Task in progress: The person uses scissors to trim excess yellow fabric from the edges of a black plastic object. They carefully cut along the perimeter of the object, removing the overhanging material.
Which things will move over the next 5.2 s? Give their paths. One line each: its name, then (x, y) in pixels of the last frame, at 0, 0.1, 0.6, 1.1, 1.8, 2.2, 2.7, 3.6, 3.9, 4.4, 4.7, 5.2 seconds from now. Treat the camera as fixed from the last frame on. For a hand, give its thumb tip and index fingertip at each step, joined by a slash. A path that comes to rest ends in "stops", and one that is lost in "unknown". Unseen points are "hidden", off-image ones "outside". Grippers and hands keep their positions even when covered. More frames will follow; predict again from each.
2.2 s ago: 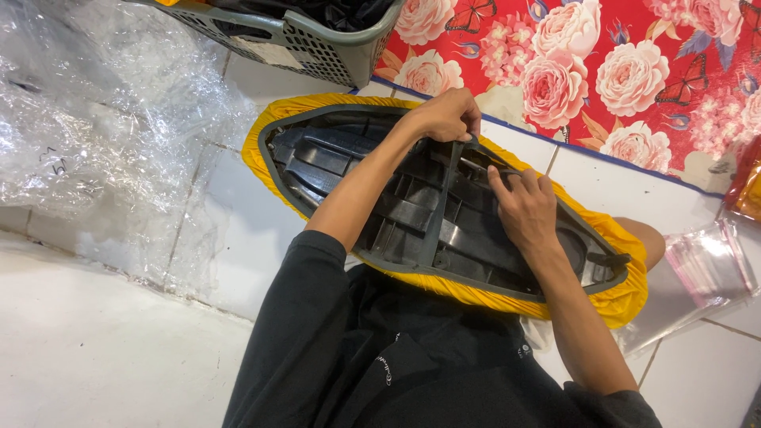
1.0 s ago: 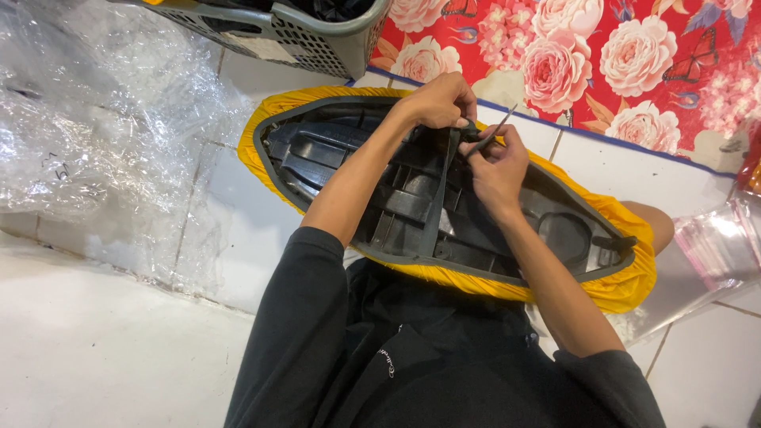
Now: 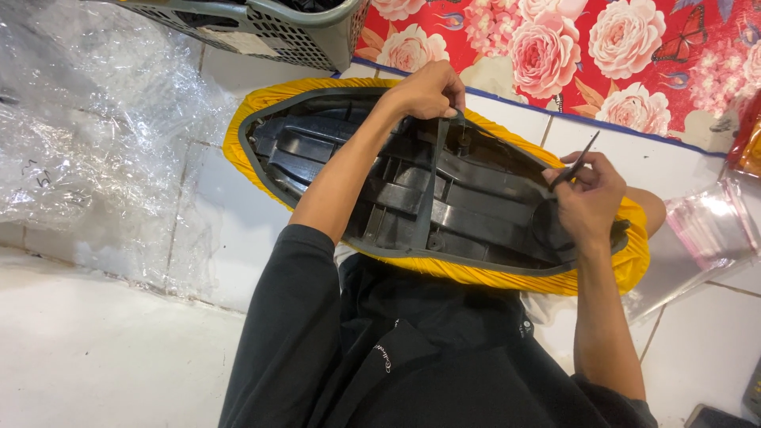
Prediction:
black-handled scissors: (575, 164) (560, 177) (504, 142) (490, 114) (511, 158) (488, 149) (498, 153) (592, 121) (573, 116) (609, 159) (597, 167) (605, 167)
left hand: (453, 113)/(458, 115) (452, 112)/(458, 115) (452, 115)/(456, 117) (451, 116)/(457, 118) (450, 115)/(457, 118) (449, 113)/(456, 117) (451, 115)/(455, 117) (473, 118)/(483, 107) (521, 135)/(528, 123) (215, 65)/(217, 69) (203, 133)/(208, 125) (214, 126)/(200, 108)
right hand: (547, 169)/(564, 163) (534, 187)/(545, 175) (510, 138)/(499, 147) (490, 115)/(495, 133) (533, 174)/(519, 173) (485, 137)/(490, 141) (511, 146)/(497, 149) (548, 122)/(575, 110) (523, 123)/(551, 107) (574, 148)/(594, 142) (570, 160)/(589, 155) (578, 161)/(595, 159)

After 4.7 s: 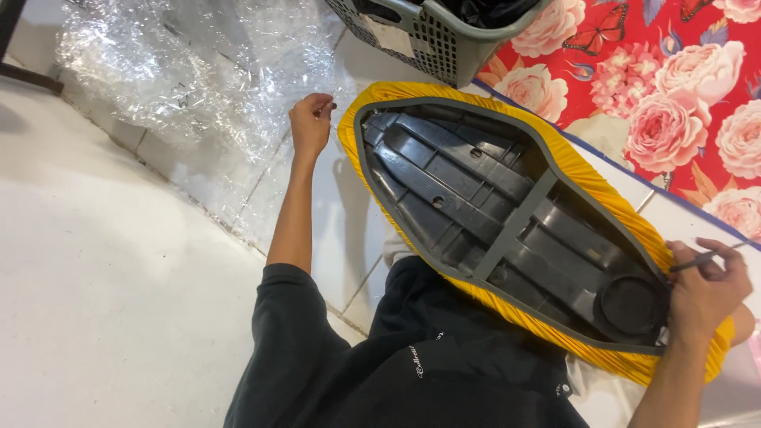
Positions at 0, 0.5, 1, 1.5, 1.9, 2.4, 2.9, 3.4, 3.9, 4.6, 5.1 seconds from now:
black plastic seat with yellow fabric cover: (521, 221) (520, 227) (530, 228) (527, 239) (529, 239) (528, 233) (543, 228) (538, 204) (534, 198) (551, 202) (534, 189)
black-handled scissors: (704, 258) (713, 261) (609, 280) (518, 308) (525, 305) (531, 310) (565, 295) (569, 283) (584, 259) (566, 304) (566, 296)
left hand: (328, 105)/(334, 100) (338, 102)/(333, 83) (470, 299)/(471, 263) (466, 299)/(464, 283) (474, 304)/(473, 287) (482, 284)/(482, 273) (516, 261)/(501, 260) (532, 259)/(518, 252) (538, 240)/(539, 238) (549, 253)/(554, 242) (531, 246)/(525, 238)
right hand: (674, 241)/(698, 243) (684, 245)/(705, 249) (588, 268)/(599, 265) (500, 311)/(513, 297) (501, 310)/(517, 295) (506, 302)/(525, 293) (543, 281)/(560, 286) (561, 278)/(571, 279) (573, 261)/(583, 248) (540, 296)/(568, 288) (556, 301)/(559, 282)

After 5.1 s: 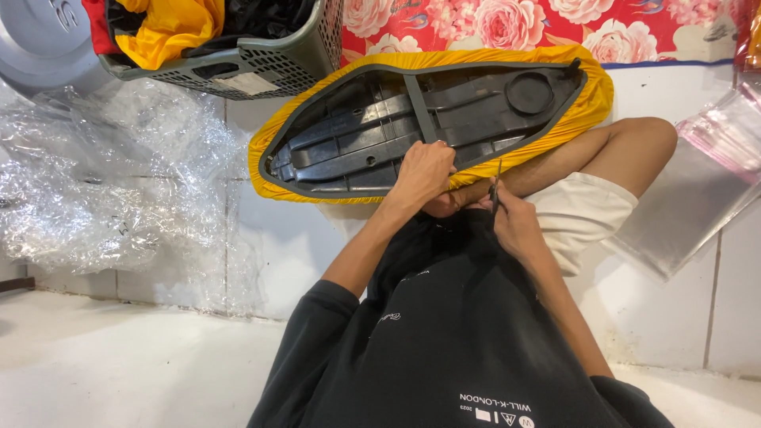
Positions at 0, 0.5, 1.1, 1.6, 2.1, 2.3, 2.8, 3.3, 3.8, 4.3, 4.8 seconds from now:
black plastic seat with yellow fabric cover: (428, 126) (426, 125) (431, 124) (430, 123) (434, 121) (435, 121) (434, 122) (439, 118) (441, 119) stops
black-handled scissors: (495, 190) (472, 199) (474, 195) (478, 193) (473, 185) (469, 181) (492, 184) (481, 202) (480, 201) (468, 195) (467, 196)
left hand: (452, 171)/(445, 168) (442, 153)/(440, 159) (441, 153)/(440, 157) (442, 151)/(441, 156) (443, 150)/(441, 155) (444, 150)/(442, 154) (452, 182)/(447, 176) (447, 161)/(444, 160) (446, 172)/(445, 170) (452, 165)/(444, 169) (450, 166)/(446, 170)
right hand: (490, 199)/(484, 183) (487, 200)/(465, 213) (496, 194)/(463, 206) (504, 192)/(462, 196) (502, 185)/(462, 194) (502, 178)/(458, 191) (521, 188)/(474, 191) (486, 212)/(473, 200) (483, 210)/(469, 199) (487, 193)/(459, 198) (481, 191)/(458, 193)

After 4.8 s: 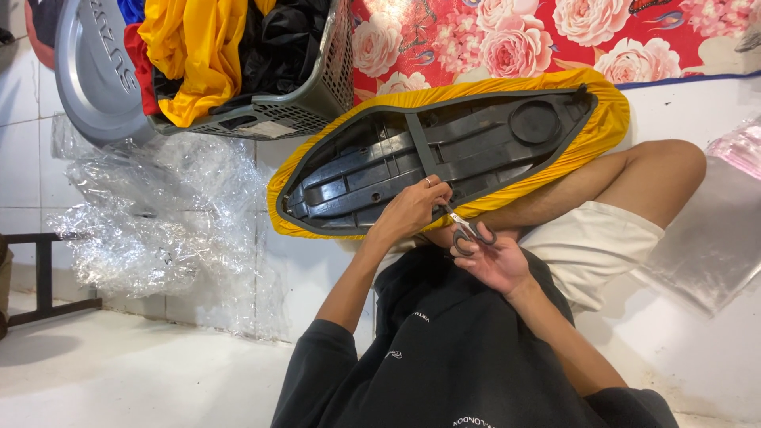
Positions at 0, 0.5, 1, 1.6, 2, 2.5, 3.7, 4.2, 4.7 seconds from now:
black plastic seat with yellow fabric cover: (445, 155) (424, 157) (424, 157) (424, 157) (424, 156) (425, 155) stops
black-handled scissors: (464, 228) (482, 221) (488, 222) (486, 219) (487, 222) (483, 224) (486, 223) (484, 223) (497, 218)
left hand: (445, 199)/(441, 204) (314, 172)/(329, 182) (261, 210)/(265, 195) (394, 197)/(394, 188) (460, 209)/(453, 201) (450, 214)/(449, 203) (461, 202)/(455, 200) (459, 202)/(454, 203) (461, 202)/(460, 199)
right hand: (478, 223)/(454, 225) (499, 226)/(495, 242) (499, 223)/(483, 222) (485, 240)/(500, 209) (479, 241)/(492, 218) (474, 241)/(489, 221) (481, 243)/(490, 218) (480, 244)/(488, 220) (493, 236)/(499, 213)

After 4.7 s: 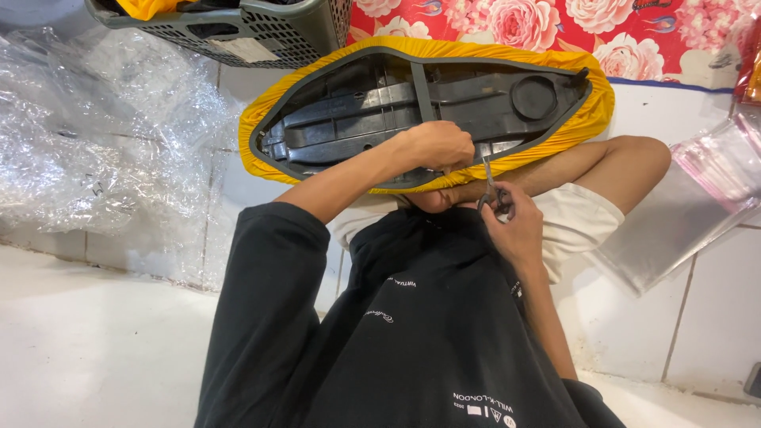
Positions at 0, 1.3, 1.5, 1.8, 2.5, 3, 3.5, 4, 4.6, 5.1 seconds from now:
black-handled scissors: (491, 188) (483, 191) (486, 191) (481, 191) (478, 197) (467, 202) (467, 200) (469, 194) (480, 187) (488, 201)
left hand: (450, 168)/(451, 166) (453, 175)/(449, 170) (457, 173)/(449, 173) (455, 170)/(442, 178) stops
right hand: (483, 206)/(494, 184) (474, 209)/(485, 188) (478, 207)/(488, 186) (472, 209)/(483, 186) (469, 217)/(481, 190) (463, 222)/(471, 195) (465, 220)/(473, 196) (475, 211)/(472, 186) (490, 196)/(474, 183) (484, 210)/(472, 187)

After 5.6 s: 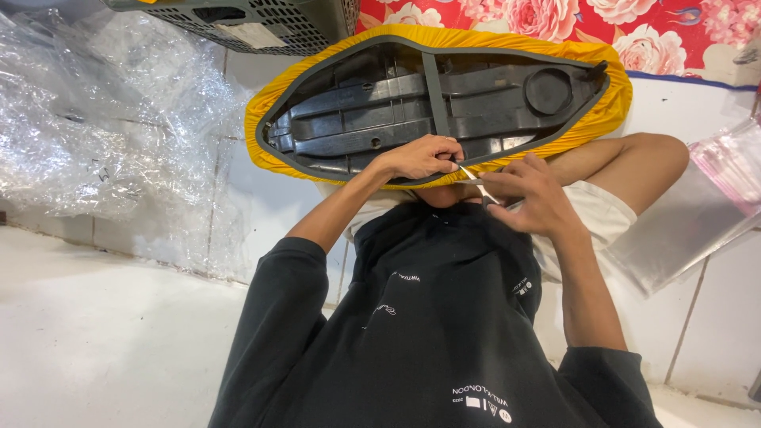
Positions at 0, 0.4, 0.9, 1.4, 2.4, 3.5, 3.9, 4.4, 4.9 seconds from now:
black-handled scissors: (480, 187) (477, 188) (479, 186) (482, 183) (485, 209) (470, 198) (492, 190) stops
left hand: (456, 169)/(452, 168) (447, 171)/(449, 167) (440, 176)/(446, 167) (440, 175)/(447, 165) (461, 164)/(454, 168) (445, 195)/(454, 167) (460, 181)/(468, 157) (457, 170)/(452, 165) (462, 164)/(458, 154)
right hand: (487, 209)/(481, 177) (485, 209)/(478, 180) (494, 192)/(473, 184) (500, 181)/(478, 184) (489, 232)/(482, 200) (473, 213)/(469, 191) (491, 210)/(494, 182) (485, 210)/(492, 185) (484, 210)/(490, 181)

